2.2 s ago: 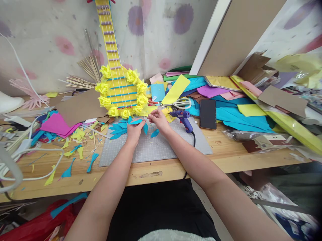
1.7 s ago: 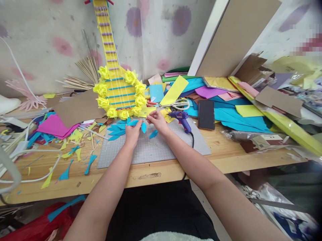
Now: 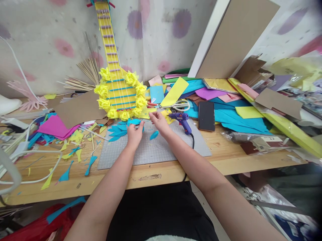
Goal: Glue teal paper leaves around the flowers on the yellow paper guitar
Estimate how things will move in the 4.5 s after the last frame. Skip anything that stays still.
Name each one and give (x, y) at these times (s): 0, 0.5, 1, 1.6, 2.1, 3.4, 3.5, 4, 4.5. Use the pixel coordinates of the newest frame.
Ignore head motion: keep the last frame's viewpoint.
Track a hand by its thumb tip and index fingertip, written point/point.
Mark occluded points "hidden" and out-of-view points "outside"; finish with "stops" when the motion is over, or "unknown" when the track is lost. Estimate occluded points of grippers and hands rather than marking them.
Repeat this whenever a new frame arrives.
white-handled scissors: (179, 106) (175, 105) (181, 97) (151, 120) (152, 123) (168, 96) (180, 91) (177, 108) (179, 107)
teal paper leaf: (134, 122) (133, 122) (131, 122) (124, 119) (129, 120) (131, 119) (132, 119) (131, 119) (128, 120)
teal paper leaf: (142, 130) (141, 128) (140, 128) (132, 127) (137, 129) stops
left hand: (144, 121)/(144, 124) (142, 120)/(142, 123) (142, 119)/(141, 122) (134, 119)/(134, 120) (140, 121)/(139, 123) (141, 121)/(140, 123) (141, 121)/(140, 123) (141, 121)/(139, 123) (138, 119)/(137, 122)
right hand: (147, 112)/(150, 115) (184, 107)/(181, 105) (187, 100)/(185, 97) (149, 127)/(153, 113) (149, 131)/(150, 117) (169, 100)/(172, 97) (177, 94)/(183, 94) (181, 105)/(180, 101) (210, 122)/(207, 113)

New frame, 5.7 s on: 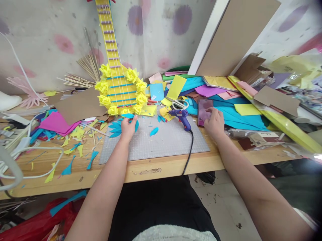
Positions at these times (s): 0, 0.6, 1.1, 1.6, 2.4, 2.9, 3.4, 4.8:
teal paper leaf: hidden (128, 116) (128, 116) (128, 116) (131, 117) (135, 119) stops
teal paper leaf: hidden (137, 126) (137, 125) (137, 125) (139, 126) (143, 130) stops
right hand: (208, 119)/(207, 109) (207, 122)/(205, 114) (209, 121)/(207, 115) (213, 121)/(211, 115) (161, 115)/(157, 113) (145, 117)/(147, 117) (145, 118)/(148, 121) (143, 118)/(148, 122)

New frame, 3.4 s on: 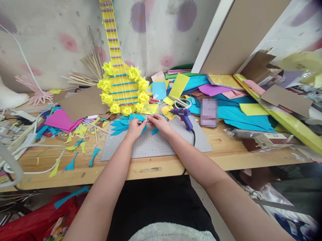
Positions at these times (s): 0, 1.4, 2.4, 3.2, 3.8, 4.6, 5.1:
teal paper leaf: (139, 118) (138, 116) (135, 115) (142, 110) (138, 112) (123, 111) (139, 115)
teal paper leaf: (144, 129) (143, 127) (142, 125) (144, 120) (142, 121) (132, 119) (138, 126)
left hand: (147, 120)/(146, 123) (145, 116)/(143, 120) (142, 114)/(140, 120) (120, 110)/(124, 113) (140, 112)/(133, 109) (131, 110)/(124, 108) (143, 117)/(141, 116)
right hand: (146, 116)/(150, 120) (145, 116)/(149, 120) (145, 116)/(149, 120) (151, 113)/(154, 117) (149, 113)/(149, 116) (153, 115)/(153, 116) (156, 115)/(154, 114)

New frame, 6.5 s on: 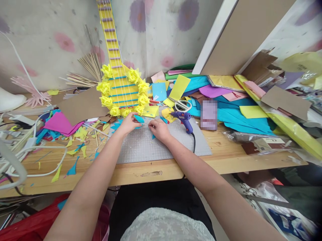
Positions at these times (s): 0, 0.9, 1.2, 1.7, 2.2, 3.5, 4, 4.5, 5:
purple hot glue gun: (185, 118) (185, 118) (185, 118) (185, 118) (185, 118) (185, 116) (189, 112) (187, 105) (168, 119)
teal paper leaf: (139, 119) (139, 118) (140, 118) (141, 118) (140, 118) (136, 114) (157, 109) (149, 108) (141, 115)
left hand: (144, 125)/(139, 115) (145, 122)/(142, 115) (147, 120)/(143, 118) (149, 123)/(144, 120) (148, 121)/(143, 119) (144, 114)/(139, 114) (164, 108)/(159, 110) (155, 108)/(152, 109) (147, 115)/(143, 116)
right hand: (150, 126)/(148, 128) (149, 126)/(146, 123) (149, 125)/(147, 123) (149, 124)/(147, 121) (149, 124)/(147, 121) (182, 123)/(184, 123) (184, 118)/(185, 118) (179, 106)/(180, 112) (162, 122)/(165, 125)

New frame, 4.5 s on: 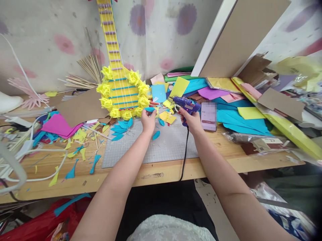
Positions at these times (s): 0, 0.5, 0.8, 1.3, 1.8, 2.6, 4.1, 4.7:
purple hot glue gun: (187, 106) (168, 120) (167, 120) (167, 120) (168, 120) (167, 119) (167, 121) (180, 117)
teal paper leaf: (149, 110) (142, 117) (142, 117) (143, 117) (143, 117) (144, 117) (142, 117) (133, 117)
left hand: (155, 110)/(152, 111) (148, 117)/(144, 117) (149, 117)/(145, 118) (149, 118)/(145, 118) (149, 118)/(145, 119) (150, 118)/(146, 118) (148, 117)/(144, 118) (141, 114)/(136, 116)
right hand: (180, 108)/(180, 113) (162, 123)/(166, 126) (162, 123)/(164, 125) (162, 123)/(163, 123) (162, 124)/(163, 122) (162, 123)/(163, 122) (162, 125)/(163, 123) (174, 119)/(178, 122)

